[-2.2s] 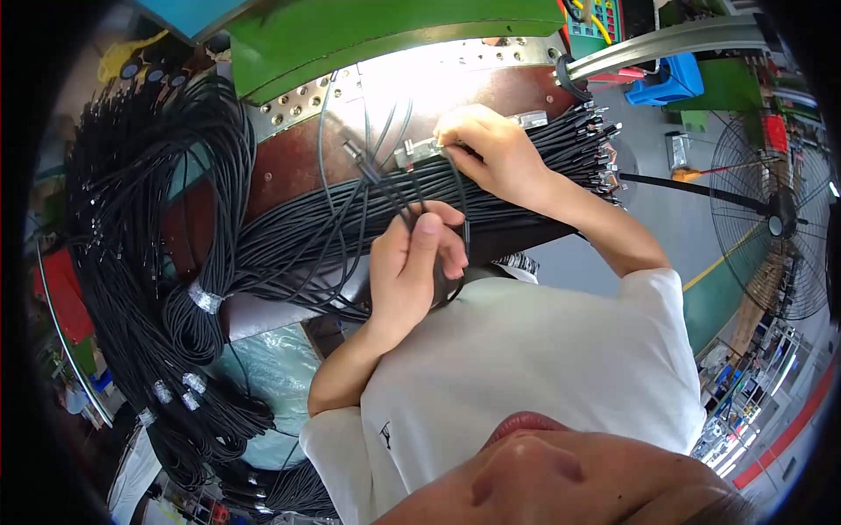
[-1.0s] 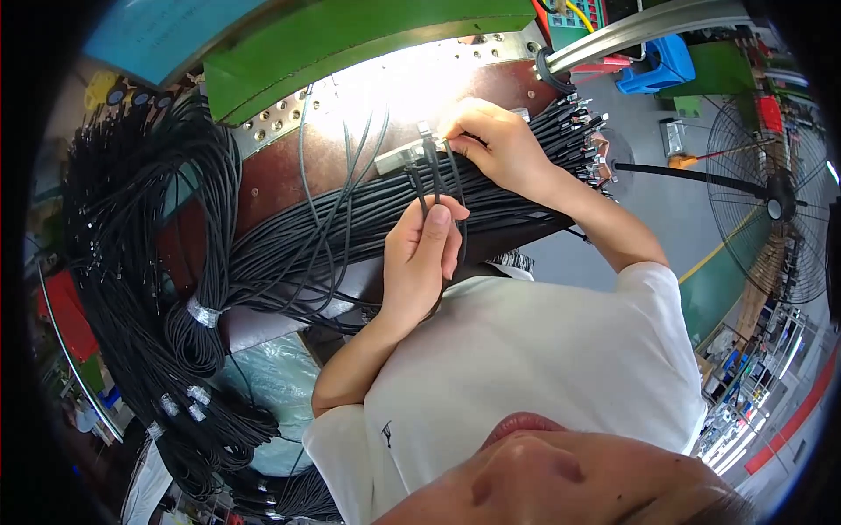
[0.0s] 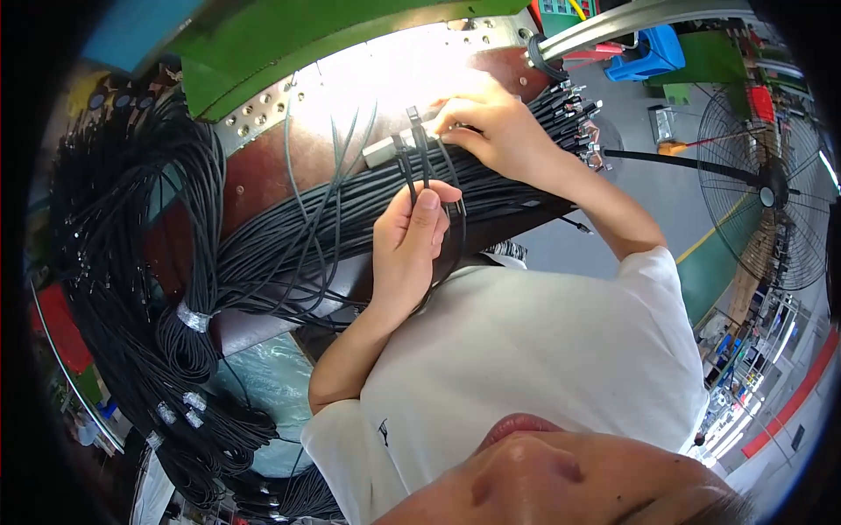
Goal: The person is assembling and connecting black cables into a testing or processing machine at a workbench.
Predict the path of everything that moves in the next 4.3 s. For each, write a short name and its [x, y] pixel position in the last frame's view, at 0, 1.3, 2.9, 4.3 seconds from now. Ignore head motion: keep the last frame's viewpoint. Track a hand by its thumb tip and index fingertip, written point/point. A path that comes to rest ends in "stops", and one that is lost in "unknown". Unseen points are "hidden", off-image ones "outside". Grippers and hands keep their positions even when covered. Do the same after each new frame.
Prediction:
slotted metal fixture bar: hidden [322, 27] [381, 75] [386, 77]
bunch of black cables: [319, 217] [319, 217] [116, 316] hidden
bunch of black cables: [424, 197] [471, 218] [463, 224] [388, 169]
left hand: [432, 189]/[457, 194] [474, 155]/[498, 179] [87, 327]/[105, 329] [318, 28]/[322, 4]
right hand: [446, 130]/[453, 121] [486, 141]/[476, 123] [427, 67]/[412, 43] [375, 10]/[368, 6]

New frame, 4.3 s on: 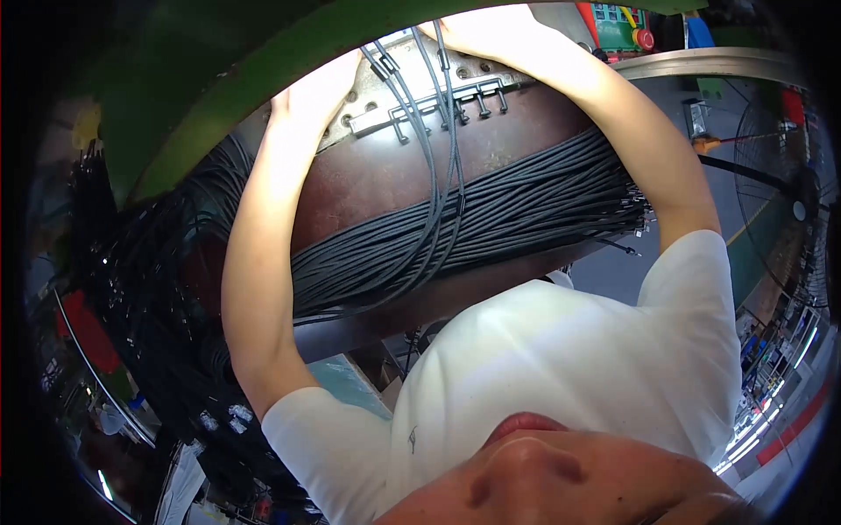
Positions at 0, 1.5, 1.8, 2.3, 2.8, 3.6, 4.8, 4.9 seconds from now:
slotted metal fixture bar: [434, 102] [434, 102] [434, 102] [434, 102] [462, 118] [537, 168] stops
bunch of black cables: [444, 197] [445, 194] [445, 194] [445, 194] [375, 234] [380, 275] stops
bunch of black cables: hidden hidden hidden hidden hidden [599, 170] [490, 220] [488, 221]
left hand: [355, 38]/[357, 11] [379, 310]/[369, 302] [377, 302]/[369, 290] [431, 345]/[428, 308] [406, 280]/[375, 216] [609, 194]/[586, 185] [511, 229]/[514, 215] [510, 230]/[513, 215]
right hand: [422, 21]/[412, 13] [592, 225]/[589, 206] [584, 216]/[581, 201] [667, 183]/[668, 170] [463, 112]/[468, 66] [559, 286]/[558, 270] [502, 194]/[496, 210] [497, 203]/[489, 214]

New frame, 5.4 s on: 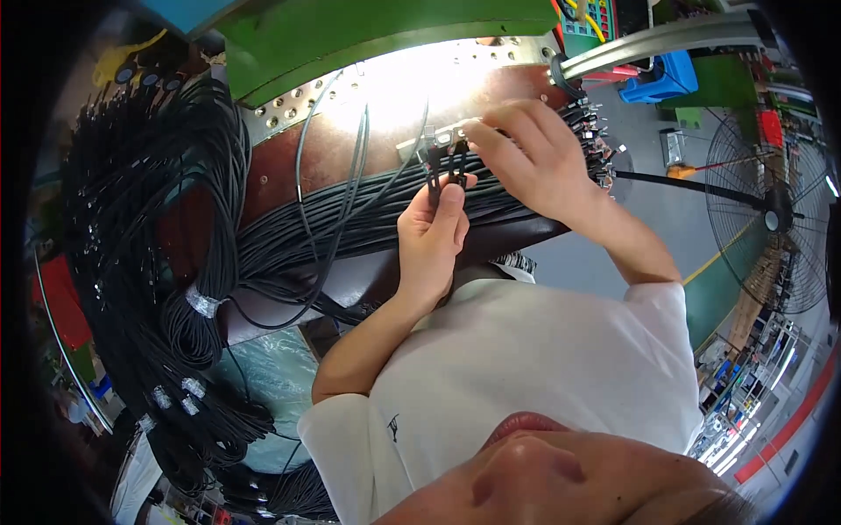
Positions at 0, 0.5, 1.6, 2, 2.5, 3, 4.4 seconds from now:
slotted metal fixture bar: [457, 134] [444, 138] [450, 138] [464, 131] [475, 131] [460, 132] [460, 137]
bunch of black cables: [335, 223] [335, 223] [335, 223] [335, 223] [335, 223] [350, 172] hidden
bunch of black cables: [444, 186] [431, 216] [465, 206] [494, 220] [502, 207] [489, 215] [489, 225]
left hand: [452, 187]/[470, 179] [425, 195]/[465, 201] [445, 157]/[472, 175] [450, 163]/[491, 178] [487, 221]/[486, 211] [348, 23]/[375, 30] [179, 215]/[208, 212]
right hand: [479, 151]/[479, 130] [457, 142]/[454, 134] [486, 143]/[482, 127] [508, 125]/[504, 119] [527, 121]/[523, 111] [521, 120]/[518, 115] [485, 135]/[472, 119]

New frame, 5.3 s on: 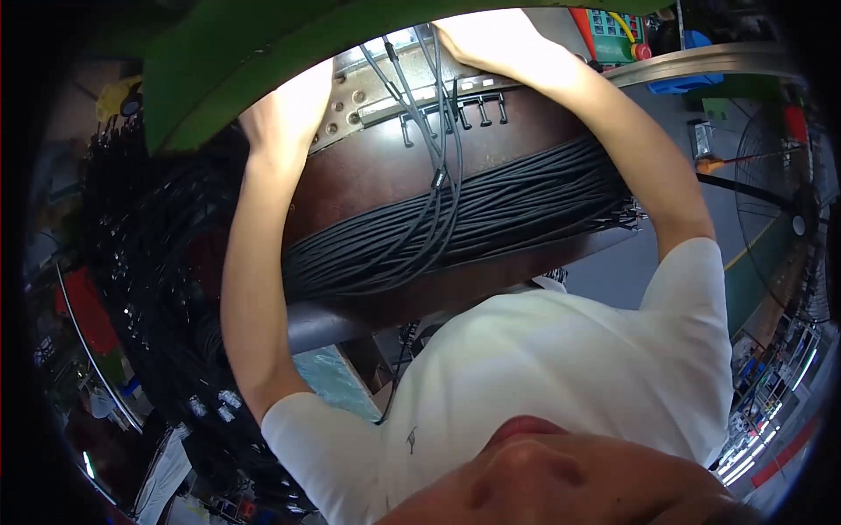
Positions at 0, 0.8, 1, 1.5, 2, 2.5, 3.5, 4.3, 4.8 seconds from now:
slotted metal fixture bar: [440, 98] [440, 98] [440, 98] [440, 98] [440, 98] [440, 98] [440, 98] [481, 148] [519, 154]
bunch of black cables: [443, 177] [444, 189] [443, 189] [442, 189] [442, 189] [442, 189] [277, 252] [390, 238] [390, 238]
bunch of black cables: hidden hidden hidden hidden hidden hidden hidden [599, 236] [497, 210]
left hand: [338, 37]/[332, 27] [372, 45]/[345, 30] [350, 48]/[321, 35] [382, 321]/[375, 311] [373, 298]/[360, 282] [417, 327]/[412, 303] [290, 256]/[285, 243] [602, 245]/[608, 255] [506, 215]/[518, 206]
right hand: [430, 28]/[420, 15] [457, 28]/[455, 8] [466, 28]/[465, 6] [603, 228]/[608, 207] [580, 227]/[580, 206] [591, 260]/[594, 242] [527, 110]/[518, 77] [522, 132]/[504, 117] [509, 198]/[476, 203]

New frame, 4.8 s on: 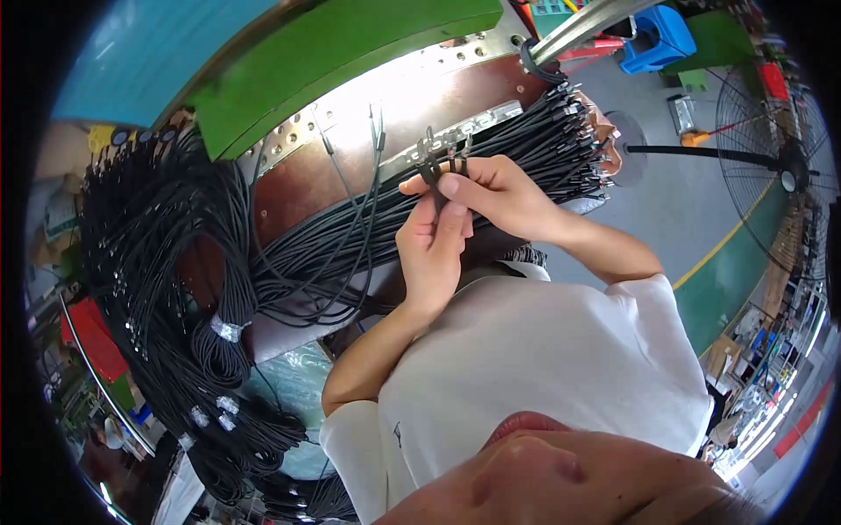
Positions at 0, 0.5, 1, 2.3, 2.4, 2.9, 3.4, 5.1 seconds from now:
slotted metal fixture bar: [453, 135] [424, 150] [424, 147] [446, 139] [446, 137] [441, 139] [466, 126] [446, 141]
slotted metal fixture bar: hidden hidden hidden hidden hidden hidden [321, 59] [394, 85]
bunch of black cables: [348, 217] [348, 217] [348, 217] [348, 217] [348, 217] [348, 217] [348, 217] [146, 315]
bunch of black cables: [442, 190] [384, 228] [422, 211] [453, 225] [455, 219] [464, 205] [491, 191] [490, 213]
left hand: [452, 195]/[466, 186] [389, 228]/[417, 221] [417, 209]/[447, 213] [436, 218]/[438, 180] [396, 182]/[417, 146] [453, 158]/[483, 175] [478, 192]/[484, 170] [137, 326]/[153, 343]
right hand: [446, 175]/[421, 187] [444, 150]/[444, 140] [437, 144]/[430, 135] [489, 119]/[482, 112] [484, 127]/[478, 120] [495, 136]/[468, 123] [499, 120]/[504, 109] [445, 93]/[427, 70]

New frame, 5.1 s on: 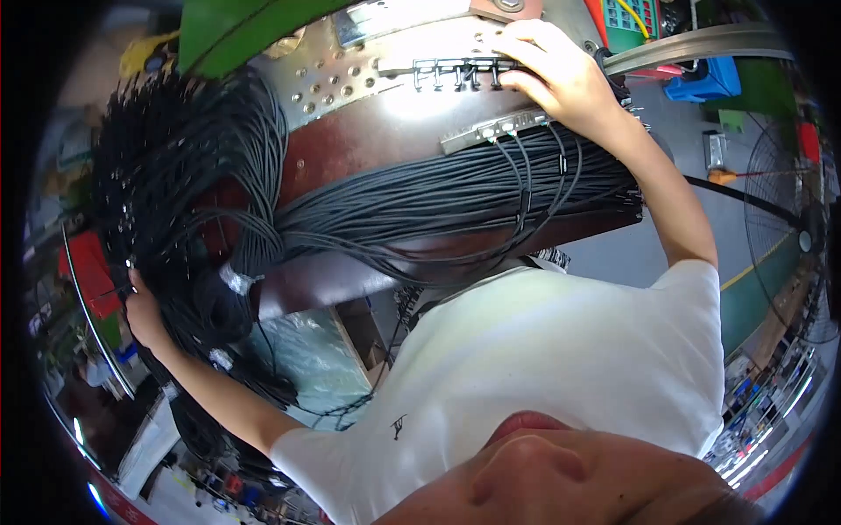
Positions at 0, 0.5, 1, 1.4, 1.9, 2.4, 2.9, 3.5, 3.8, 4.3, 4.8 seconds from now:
slotted metal fixture bar: [499, 130] [376, 41] [413, 12] hidden hidden hidden hidden hidden hidden hidden hidden
slotted metal fixture bar: [453, 64] [452, 69] [452, 69] [452, 69] [452, 69] [452, 69] [452, 69] [452, 69] [450, 76] [500, 88] [500, 88]
bunch of black cables: [532, 210] [454, 179] [424, 163] [435, 157] [435, 155] [434, 159] [434, 159] [434, 159] [348, 184] [305, 183] [365, 166]
black comb-shaped plastic runner: [463, 71] [456, 77] [456, 77] [456, 77] [456, 77] [456, 77] [456, 77] [456, 77] [457, 79] [676, 128] hidden
left hand: [137, 280]/[151, 299] [450, 96]/[480, 115] [349, 19]/[352, 17] [367, 22]/[366, 0] [372, 20]/[350, 1] [378, 309]/[373, 303] [371, 284]/[361, 270] [476, 314]/[487, 263] [427, 234]/[401, 155] [333, 212]/[334, 194] [627, 193]/[607, 214]
right hand: [506, 82]/[492, 56] [436, 34]/[418, 26] outside [428, 2]/outside outside [617, 215]/[623, 191] [585, 217]/[584, 197] [569, 222]/[560, 205] [477, 95]/[482, 50] [674, 143]/[683, 132] [545, 239]/[545, 215]

